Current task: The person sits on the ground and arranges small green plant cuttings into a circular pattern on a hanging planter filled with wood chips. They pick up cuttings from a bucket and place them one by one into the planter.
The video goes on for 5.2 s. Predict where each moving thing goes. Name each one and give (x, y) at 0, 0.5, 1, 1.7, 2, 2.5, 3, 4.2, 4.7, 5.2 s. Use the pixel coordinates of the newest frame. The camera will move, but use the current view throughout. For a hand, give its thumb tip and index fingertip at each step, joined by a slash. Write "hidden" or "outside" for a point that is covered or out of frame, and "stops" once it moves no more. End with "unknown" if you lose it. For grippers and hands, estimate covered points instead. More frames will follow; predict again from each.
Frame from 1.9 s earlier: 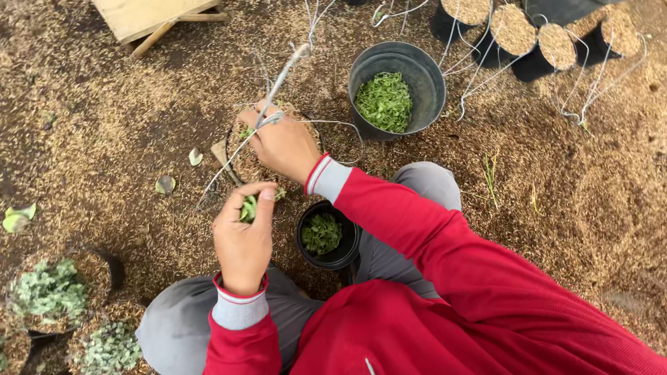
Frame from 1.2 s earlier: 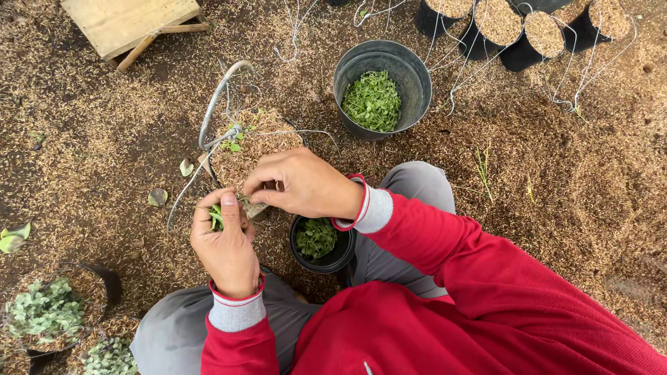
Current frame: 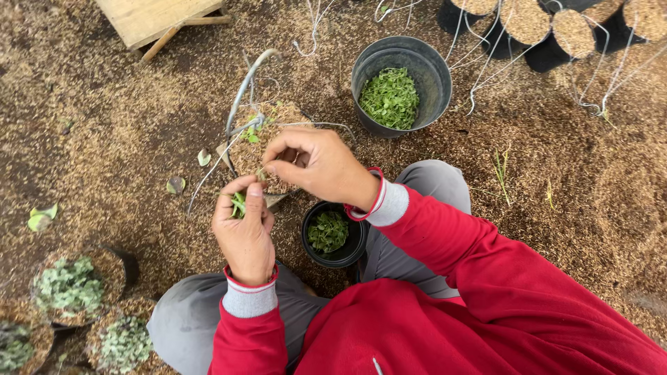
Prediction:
small bunch of green cuttings: (239, 204) (240, 204) (244, 201) (251, 202) (245, 203) (276, 192) (292, 205) (267, 198) (281, 202) (272, 196)
thin green cutting: (262, 174) (266, 169) (269, 165) (283, 178) (280, 177) (267, 134) (250, 136) (269, 104) stops
left hand: (253, 186)/(254, 179) (260, 186)/(257, 175) (266, 183)/(256, 177) (274, 187)/(260, 189) (267, 184)/(255, 188) (285, 184)/(288, 185) (272, 188)/(289, 186) (232, 194)/(265, 170) (256, 183)/(271, 173) (274, 180)/(283, 177)
right hand: (270, 170)/(270, 163) (280, 160)/(277, 154) (277, 156)/(275, 149) (283, 190)/(267, 175) (281, 184)/(275, 174) (255, 139)/(251, 133) (245, 139)/(243, 136) (282, 219)/(267, 211) (293, 179)/(288, 172) (299, 166)/(294, 157)

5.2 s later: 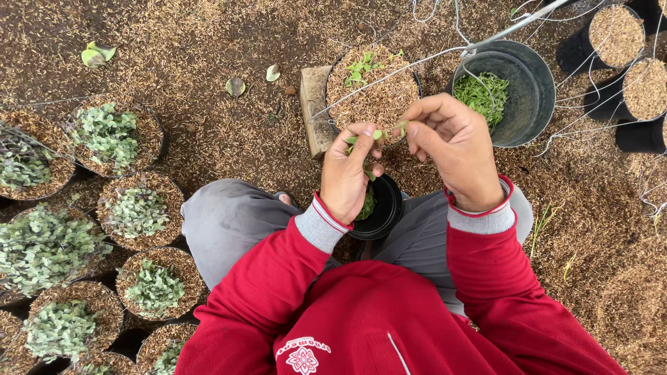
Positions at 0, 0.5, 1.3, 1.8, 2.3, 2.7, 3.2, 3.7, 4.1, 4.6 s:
small bunch of green cuttings: (354, 146) (353, 149) hidden hidden (364, 157) (361, 160) (350, 145) (339, 141) hidden hidden
small green cutting: (390, 131) (393, 131) (347, 65) (356, 65) (353, 74) stops
leafy green cutting: hidden hidden hidden hidden hidden (379, 127) (394, 145) (386, 128) (384, 96) (350, 92)
left hand: (366, 131)/(374, 133) (367, 131)/(372, 139) (358, 132)/(373, 142) (349, 129)/(372, 139) (331, 123)/(380, 128) (340, 122)/(378, 128) (373, 129)/(380, 121) (360, 122)/(365, 118) (358, 130)/(371, 129) (376, 149)/(394, 154)
right hand: (409, 129)/(408, 118) (386, 137)/(388, 119) (349, 85)/(350, 80) (345, 89)/(347, 87) (364, 120)/(360, 111) (382, 111)/(378, 106) (380, 132)/(372, 93) (379, 144)/(370, 99) (387, 98)/(389, 88) (357, 103)/(356, 97)

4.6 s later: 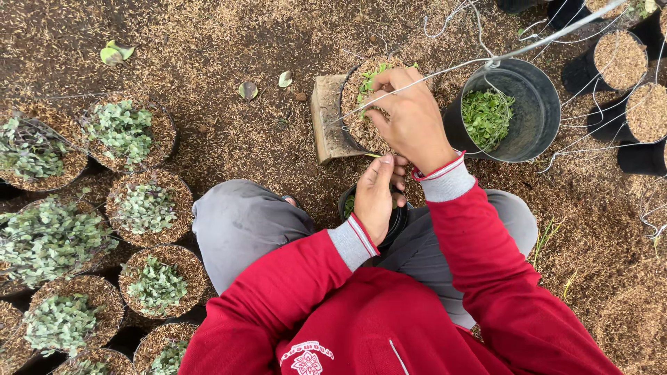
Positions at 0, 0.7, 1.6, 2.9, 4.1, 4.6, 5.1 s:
small bunch of green cuttings: hidden (368, 168) (377, 171) (358, 157) (349, 163) (370, 171) hidden
round-leaved green cutting: hidden hidden (393, 139) (416, 133) (369, 136) (369, 133) (370, 129)
left hand: (386, 159)/(403, 164) (325, 141)/(372, 127) (368, 145)/(380, 138) (379, 143)/(377, 137) (319, 140)/(352, 143) (338, 135)/(382, 125) (382, 156)/(381, 148)
right hand: (370, 114)/(370, 108) (397, 138)/(396, 130) (404, 149)/(403, 140) (414, 134)/(415, 126) (365, 139)/(368, 128) (372, 178)/(367, 162) (426, 141)/(429, 131)

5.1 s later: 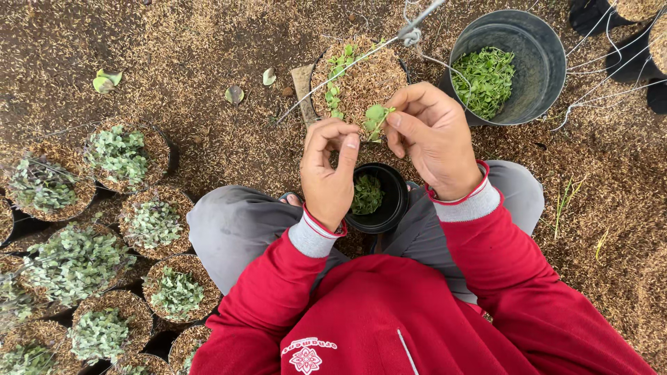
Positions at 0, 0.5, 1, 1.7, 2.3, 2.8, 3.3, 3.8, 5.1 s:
broad-leaved green cutting: (375, 119) (376, 114) (385, 126) (367, 121) (344, 127) (359, 132) stops
left hand: (355, 138)/(352, 130) (364, 139)/(357, 133) (358, 137)/(351, 132) (330, 128)/(326, 125) (332, 129)/(327, 124) (345, 132)/(345, 126) (378, 152)/(381, 146) (345, 174)/(353, 171) (371, 177)/(409, 180)
right hand: (395, 114)/(396, 103) (390, 121)/(394, 91) (386, 134)/(384, 115) (363, 129)/(364, 116) (348, 132)/(347, 121) (374, 186)/(380, 184) (351, 190)/(348, 182) (359, 184)/(360, 185) (444, 226)/(433, 214)

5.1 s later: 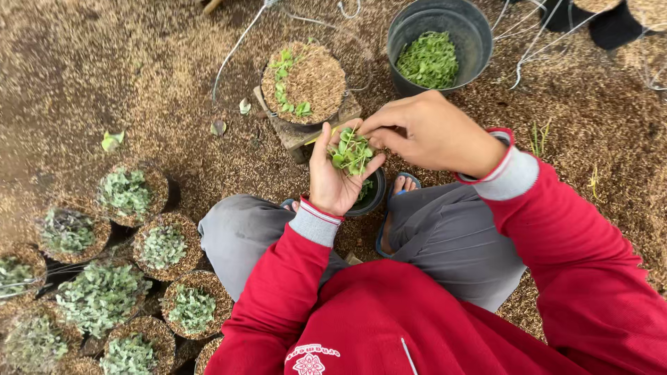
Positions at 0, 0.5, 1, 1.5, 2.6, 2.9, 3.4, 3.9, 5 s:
handful of leafy green cuttings: (351, 152) (342, 142) (340, 141) (346, 144) (336, 136) (314, 120) (302, 103) (288, 99) (284, 101)
short green cutting: hidden hidden (349, 90) (329, 7) (311, 33) (307, 40) stops
left hand: (322, 124)/(358, 121) (318, 114)/(346, 112) (317, 111)/(348, 112) (325, 112)/(354, 115) (310, 107)/(343, 108) (279, 97)/(311, 92) (258, 86)/(287, 71) (246, 91)/(273, 67) (241, 92)/(267, 72)
right hand: (378, 140)/(369, 133) (357, 126)/(342, 114) (368, 89)/(359, 77) (338, 14)/(335, 7) (324, 42)/(316, 32) outside (345, 72)/(335, 62) (325, 109)/(308, 102) (400, 10)/(405, 7)

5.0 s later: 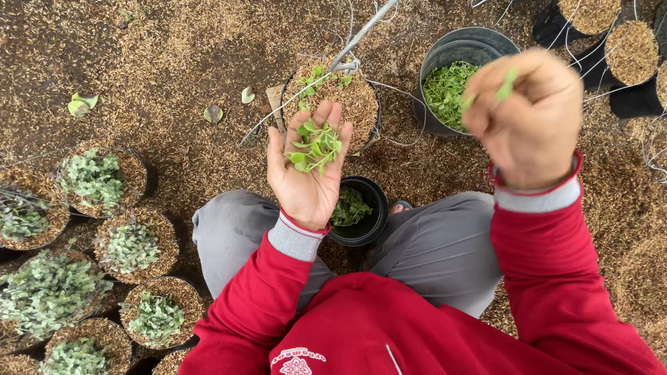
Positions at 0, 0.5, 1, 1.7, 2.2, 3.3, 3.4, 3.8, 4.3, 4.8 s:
handful of leafy green cuttings: (316, 147) (315, 145) (316, 146) (337, 144) (346, 148) (331, 133) (324, 128) stops
slender green cutting: (504, 85) (372, 76) (364, 84) hidden hidden hidden hidden hidden hidden hidden
left hand: (270, 128)/(304, 115) (267, 129)/(304, 115) (269, 130)/(304, 114) (297, 119)/(333, 111) (313, 116)/(348, 107) (328, 122)/(325, 114) (320, 120)/(318, 112) stops
right hand: (472, 96)/(479, 96) (369, 85)/(374, 77) (362, 95)/(365, 84) (364, 104)/(359, 95) (349, 149)/(338, 140) (373, 93)/(373, 85) (378, 89)/(380, 80) (379, 88)/(379, 81) (376, 90)/(375, 83) (366, 99)/(367, 94)

